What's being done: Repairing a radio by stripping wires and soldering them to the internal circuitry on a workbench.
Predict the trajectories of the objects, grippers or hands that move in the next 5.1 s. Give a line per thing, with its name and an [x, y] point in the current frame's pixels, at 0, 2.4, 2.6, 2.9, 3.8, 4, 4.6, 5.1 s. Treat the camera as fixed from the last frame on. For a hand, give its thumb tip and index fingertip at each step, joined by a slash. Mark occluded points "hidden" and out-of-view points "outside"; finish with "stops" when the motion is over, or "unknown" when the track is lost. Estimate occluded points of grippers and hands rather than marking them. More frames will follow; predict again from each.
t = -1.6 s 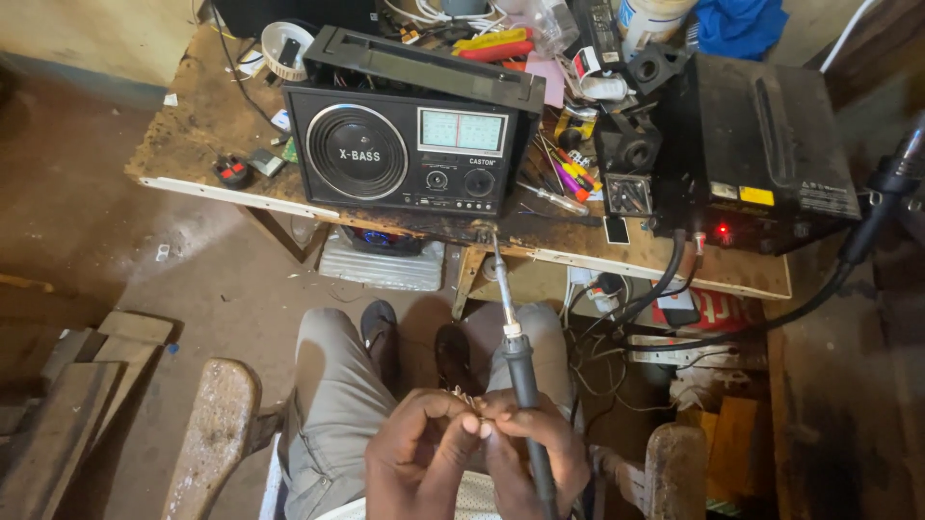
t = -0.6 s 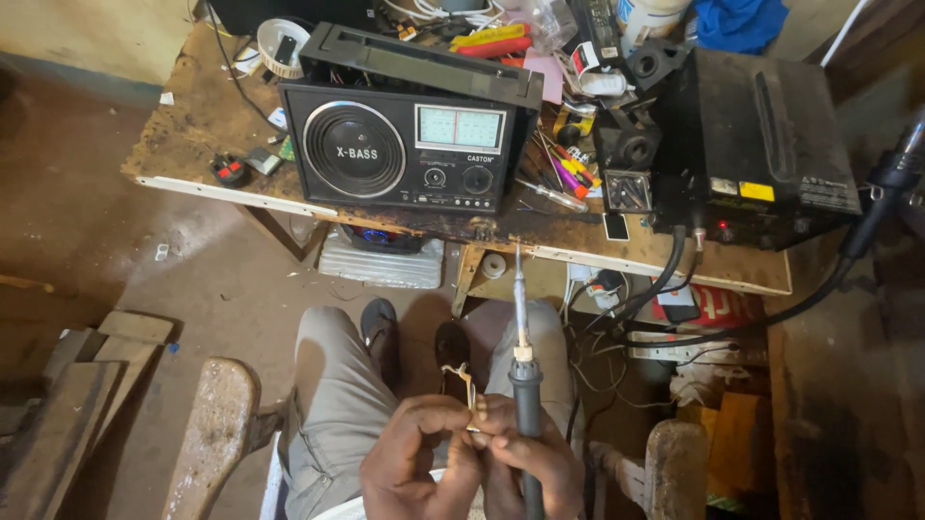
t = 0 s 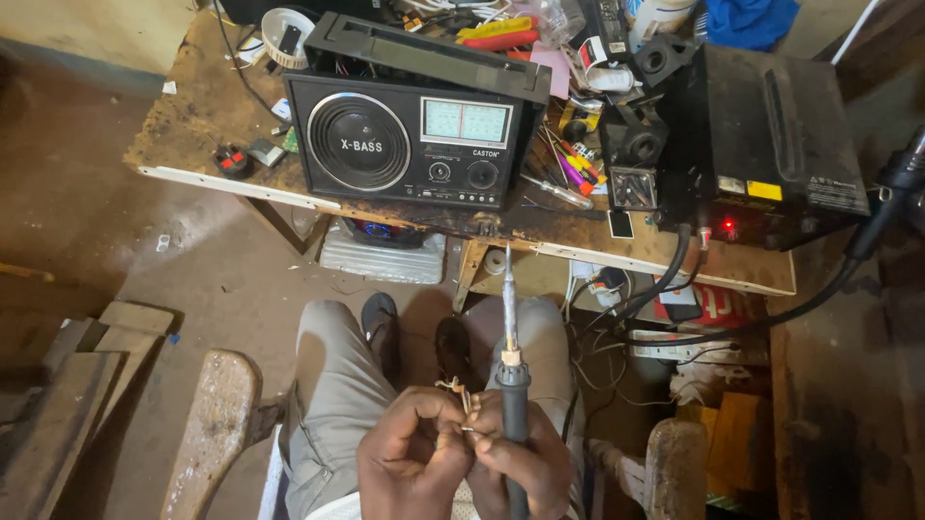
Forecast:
short white cable with exposed wires: [465, 403] [445, 391] [448, 382] [452, 381] [513, 392] [485, 406] [494, 430] [501, 413]
left hand: [463, 422]/[465, 425] [418, 392]/[423, 404] [421, 388]/[425, 403] [427, 385]/[430, 393] [511, 425]/[520, 409] [493, 439]/[494, 429] [496, 430]/[485, 453] [488, 434]/[480, 453]
right hand: [479, 455]/[484, 442] [916, 348]/[912, 321] outside/[905, 298] outside [536, 442]/[521, 399] [505, 431]/[493, 414] [508, 415]/[503, 430] [522, 381]/[518, 397]

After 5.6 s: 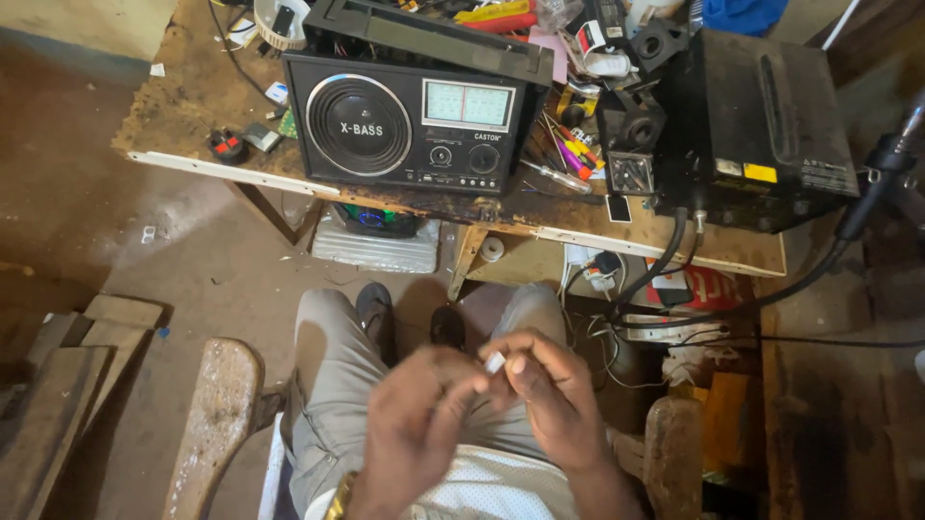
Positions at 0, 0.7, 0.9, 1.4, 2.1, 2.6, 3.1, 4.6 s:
short white cable with exposed wires: [493, 364] [459, 346] [475, 347] [511, 351] [489, 363] [481, 388] [477, 388] [471, 418]
left hand: [478, 380]/[487, 381] [451, 348]/[457, 346] [466, 361]/[470, 360] [474, 393]/[476, 394] [484, 380]/[477, 379] [469, 386]/[472, 403] [479, 396]/[477, 402] [460, 434]/[477, 421]
right hand: [510, 361]/[486, 360] [483, 368]/[462, 356] [481, 354]/[468, 349] [538, 318]/[528, 319] [496, 372]/[485, 361] [500, 387]/[479, 384] [488, 387]/[475, 385] [495, 422]/[479, 417]

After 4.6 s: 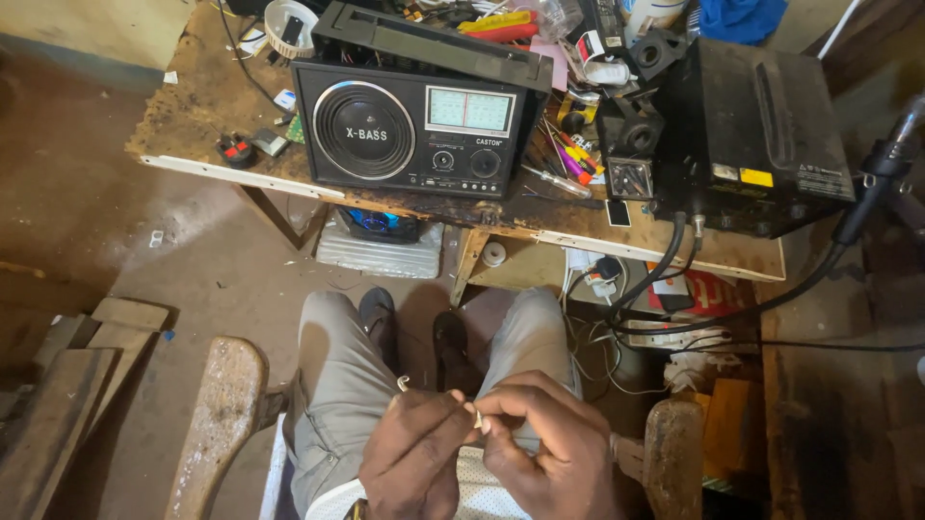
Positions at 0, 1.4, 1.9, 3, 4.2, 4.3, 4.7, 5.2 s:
short white cable with exposed wires: [471, 413] [478, 409] [485, 406] [483, 398] [457, 391] [456, 391] [456, 391] [442, 400]
left hand: [460, 428]/[476, 416] [478, 423]/[480, 418] [477, 440]/[485, 413] [488, 408]/[486, 414] [463, 409]/[473, 413] [460, 406]/[472, 414] [481, 406]/[479, 409] [477, 406]/[477, 413]

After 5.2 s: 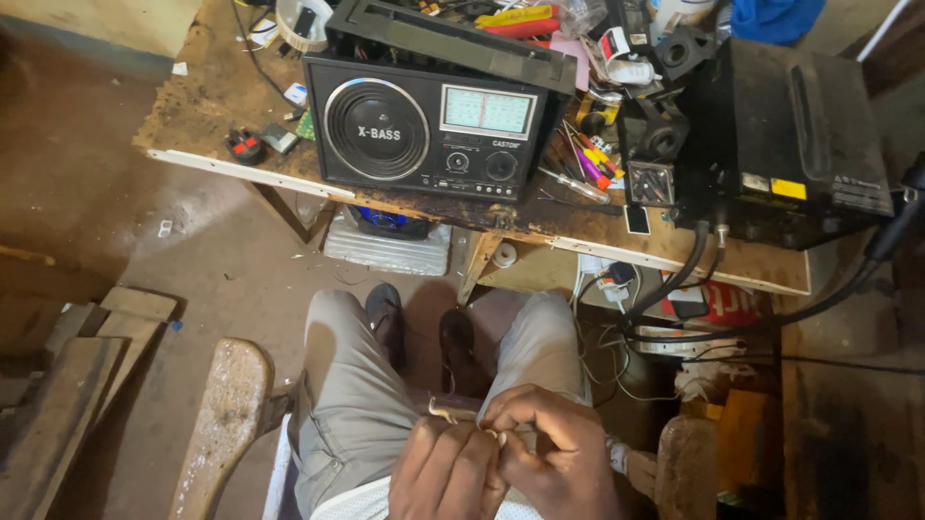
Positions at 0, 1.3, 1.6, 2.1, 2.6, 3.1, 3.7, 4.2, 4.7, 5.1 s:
short white cable with exposed wires: [454, 420] [476, 404] [474, 411] [487, 399] [504, 426] [488, 406] [478, 426] [468, 417] [475, 436] [463, 422]
left hand: [492, 431]/[491, 436] [499, 431]/[502, 427] [511, 437]/[509, 434] [502, 438]/[502, 423] [509, 431]/[507, 434] [495, 433]/[494, 444] [491, 444]/[478, 464] [485, 449]/[483, 459] [468, 440]/[466, 462] [466, 426]/[454, 464]
right hand: [500, 431]/[498, 433] [505, 437]/[503, 421] [515, 431]/[517, 427] [512, 428]/[505, 419] [526, 441]/[516, 437] [529, 435]/[514, 427] [516, 439]/[502, 436] [494, 449]/[492, 440] [513, 435]/[511, 440] [473, 437]/[468, 422]

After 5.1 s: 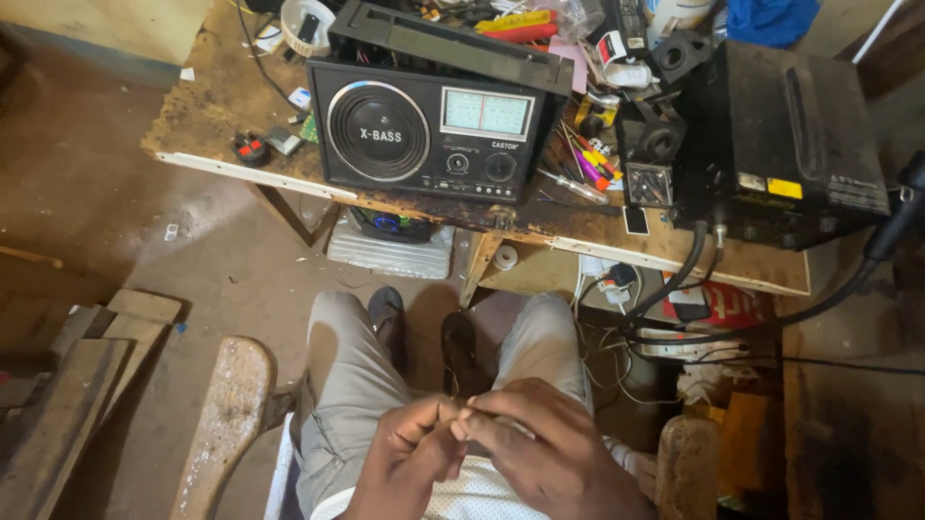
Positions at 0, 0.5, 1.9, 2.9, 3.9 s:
short white cable with exposed wires: [462, 416] [480, 429] [476, 420] [459, 426] [479, 381]
left hand: [466, 421]/[454, 458] [471, 419]/[465, 439] [460, 407]/[460, 420] [434, 406]/[436, 406] [482, 391]/[491, 379]
right hand: [473, 430]/[467, 415] [493, 432]/[495, 439] [493, 443]/[511, 453] [474, 453]/[502, 467] [499, 384]/[507, 409]

